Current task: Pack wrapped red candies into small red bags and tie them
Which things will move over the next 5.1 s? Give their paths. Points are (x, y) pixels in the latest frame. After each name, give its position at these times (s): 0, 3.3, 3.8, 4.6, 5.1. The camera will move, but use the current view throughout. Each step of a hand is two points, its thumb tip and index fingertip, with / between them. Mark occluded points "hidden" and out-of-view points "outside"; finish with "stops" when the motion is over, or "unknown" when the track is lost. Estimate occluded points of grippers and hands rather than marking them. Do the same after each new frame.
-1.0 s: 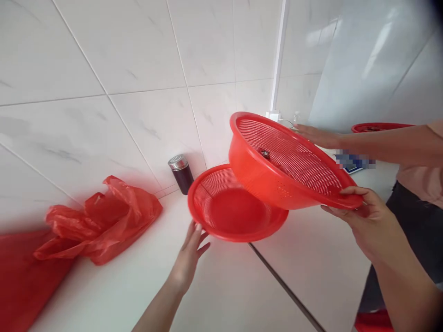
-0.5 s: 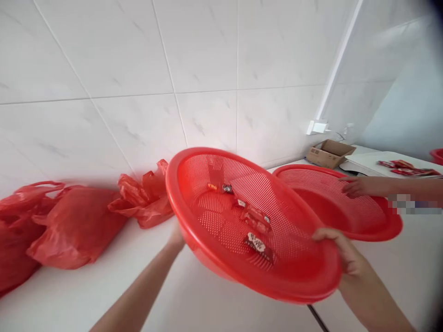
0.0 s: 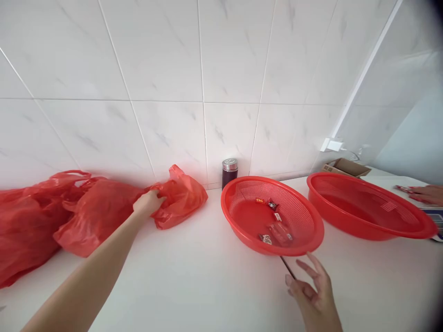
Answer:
red plastic colander basket: (272, 215) (272, 215) (272, 215) (263, 235) (262, 219)
small red plastic bag: hidden (203, 314) (209, 321) outside outside
handful of large red wrapped candies: (276, 234) (276, 234) (276, 234) (276, 234) (245, 230)
right hand: (288, 275)/(304, 254) (225, 312)/(221, 270) outside/(228, 323) (267, 277)/(242, 241) (251, 230)/(251, 224)

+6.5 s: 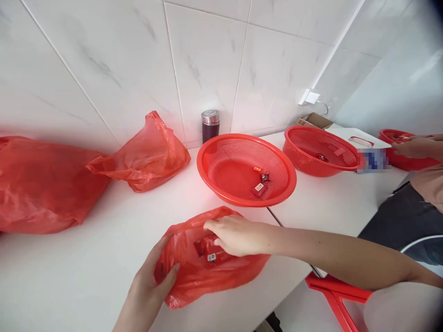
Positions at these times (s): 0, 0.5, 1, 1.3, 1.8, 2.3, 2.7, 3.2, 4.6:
small red plastic bag: (210, 256) (213, 250) stops
handful of large red wrapped candies: (210, 249) (218, 245) stops
handful of small wrapped candies: (262, 179) (261, 185) (264, 182) (264, 179) (261, 188) (245, 174) (242, 178) (237, 177) (233, 168)
right hand: (215, 244)/(207, 237) (261, 195)/(247, 168) (264, 190)/(260, 183) (261, 178)/(257, 173) (265, 197)/(260, 189) (251, 179)/(246, 170) (240, 183)/(240, 180) (242, 187)/(234, 181) (230, 175)/(229, 170)

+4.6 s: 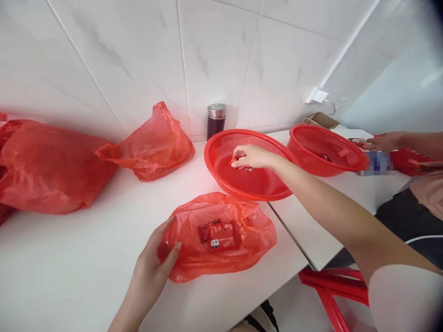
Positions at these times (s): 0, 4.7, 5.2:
small red plastic bag: (216, 236) (157, 232) (160, 214)
left hand: (180, 239)/(174, 218) (149, 164)/(149, 191) (128, 212)/(150, 208)
right hand: (233, 168)/(232, 164) (152, 166)/(147, 163) (162, 166)/(144, 165)

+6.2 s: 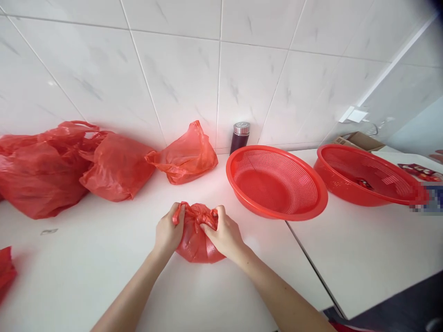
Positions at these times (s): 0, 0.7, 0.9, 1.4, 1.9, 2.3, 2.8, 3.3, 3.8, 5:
small red plastic bag: (199, 234) (201, 225) (201, 224) (201, 228) (201, 234) (201, 234) (201, 235) (185, 240) (191, 233) (184, 228)
left hand: (183, 207)/(185, 214) (187, 202)/(185, 211) (187, 203)/(186, 209) (191, 203)/(198, 204) (193, 206)/(198, 211) (193, 206)/(198, 212) (192, 206)/(197, 211) (174, 198)/(173, 208) (176, 197)/(188, 212) (172, 201)/(167, 222)
right hand: (207, 222)/(216, 216) (227, 216)/(225, 214) (229, 217)/(224, 215) (213, 218)/(218, 212) (214, 219)/(217, 217) (214, 219)/(217, 217) (213, 219)/(219, 220) (217, 245)/(227, 261) (211, 213)/(219, 219) (200, 219)/(201, 221)

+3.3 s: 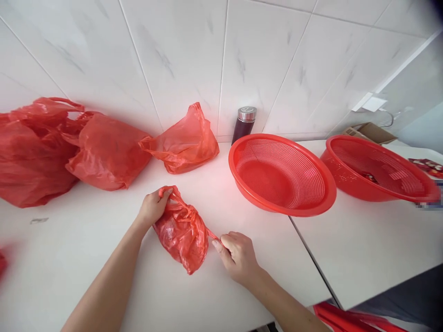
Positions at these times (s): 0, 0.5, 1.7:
small red plastic bag: (183, 233) (190, 231) (181, 223)
left hand: (171, 189)/(171, 199) (173, 190)/(186, 207) (168, 194)/(162, 217)
right hand: (217, 239)/(228, 256) (212, 209)/(220, 215) (199, 213)/(200, 214)

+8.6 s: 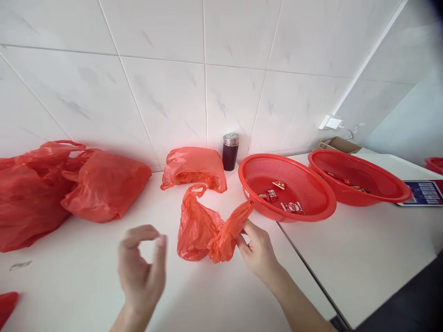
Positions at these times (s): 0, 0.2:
small red plastic bag: (209, 229) (212, 242)

